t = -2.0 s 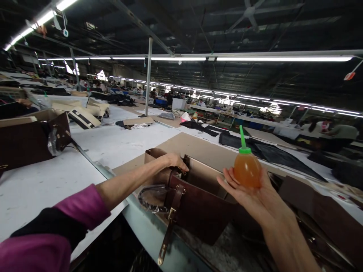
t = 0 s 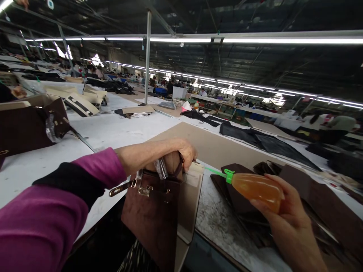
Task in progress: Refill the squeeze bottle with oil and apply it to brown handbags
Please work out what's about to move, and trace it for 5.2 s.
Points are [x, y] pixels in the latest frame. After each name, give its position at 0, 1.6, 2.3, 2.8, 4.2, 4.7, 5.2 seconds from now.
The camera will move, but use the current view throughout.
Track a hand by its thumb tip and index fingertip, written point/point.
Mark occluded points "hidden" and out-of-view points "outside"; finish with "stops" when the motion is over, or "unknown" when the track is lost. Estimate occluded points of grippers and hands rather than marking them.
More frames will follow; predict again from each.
orange squeeze bottle with green nozzle: [256, 190] [242, 199] [238, 227] [231, 244] [218, 203] [214, 202] [213, 210]
left hand: [186, 172]/[188, 169] [185, 176]/[192, 176] [184, 178]/[189, 178] [183, 179]/[189, 178] unknown
right hand: [251, 201]/[267, 177] [242, 211]/[247, 184] [238, 238]/[239, 212] [232, 255]/[230, 229] [212, 203]/[225, 193] [209, 203]/[219, 192] [209, 211]/[218, 199]

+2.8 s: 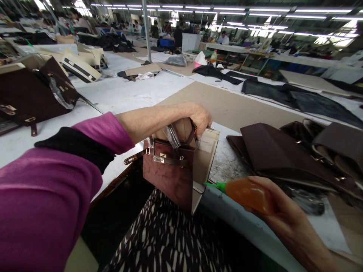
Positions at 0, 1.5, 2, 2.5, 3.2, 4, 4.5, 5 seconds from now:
orange squeeze bottle with green nozzle: [248, 194] [235, 160] [231, 160] [229, 166] [225, 167] [220, 177] [215, 184] [216, 185]
brown handbag with tan lining: [179, 168] hidden hidden hidden [160, 135] [159, 138] stops
right hand: [248, 203]/[248, 183] [229, 160]/[245, 151] [226, 160]/[238, 151] [225, 167]/[235, 157] [225, 167]/[232, 160] [219, 179]/[223, 166] [215, 186]/[218, 171] [218, 184]/[217, 175]

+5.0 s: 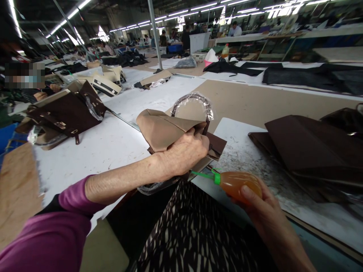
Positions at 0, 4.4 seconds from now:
brown handbag with tan lining: [177, 141] outside
left hand: [190, 148]/[194, 147] outside

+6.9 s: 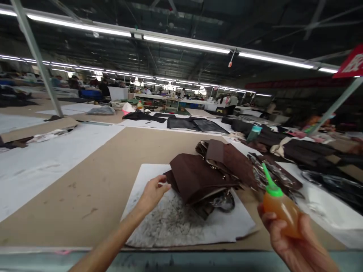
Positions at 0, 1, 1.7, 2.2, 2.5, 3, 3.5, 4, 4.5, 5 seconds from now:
orange squeeze bottle with green nozzle: [282, 213] hidden hidden [215, 160] [175, 150] [158, 143] [151, 146] [150, 147] [152, 145] [146, 147]
brown handbag with tan lining: [228, 160] [218, 139] [115, 154] [88, 238] [126, 240] [113, 223] [121, 219] [102, 237] [98, 238] [95, 226]
left hand: [170, 184]/[169, 179] [198, 120]/[195, 126] [95, 130]/[96, 129] [132, 176]/[139, 180] [145, 183]/[154, 156] [149, 191]/[154, 159] outside [129, 247]/[146, 205] [126, 243]/[142, 189] outside

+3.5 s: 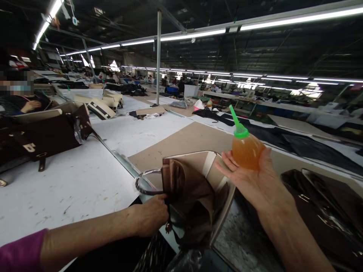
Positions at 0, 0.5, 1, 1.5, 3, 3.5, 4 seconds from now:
orange squeeze bottle with green nozzle: [248, 151] [246, 151] [248, 150] [241, 149] [283, 175] [361, 224] [362, 229]
brown handbag with tan lining: [196, 198] [199, 205] [200, 204] [196, 193] [204, 195] [188, 198] hidden
left hand: [156, 223]/[155, 226] [211, 228]/[233, 206] [210, 223]/[237, 189] [173, 227]/[178, 228] [185, 152]/[185, 157] [212, 159]/[211, 158] unknown
right hand: [265, 146]/[238, 146] [265, 146]/[238, 147] [265, 147]/[240, 146] [255, 142]/[234, 142] [306, 172]/[272, 157] outside/[348, 199] [359, 247]/outside

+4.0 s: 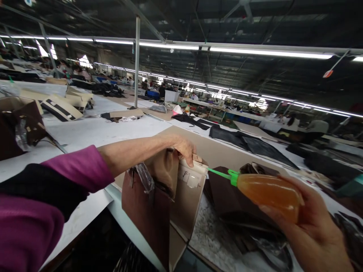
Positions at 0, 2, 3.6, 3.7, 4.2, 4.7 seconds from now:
orange squeeze bottle with green nozzle: [268, 195] [250, 220] [212, 217] [207, 213] [199, 203] [196, 212]
brown handbag with tan lining: hidden [168, 199] [155, 172] [148, 179] [139, 195] [133, 202]
right hand: [265, 207]/[280, 178] [250, 229]/[255, 203] [210, 220]/[219, 205] [204, 215]/[215, 201] [193, 205]/[204, 194] [192, 213]/[201, 201]

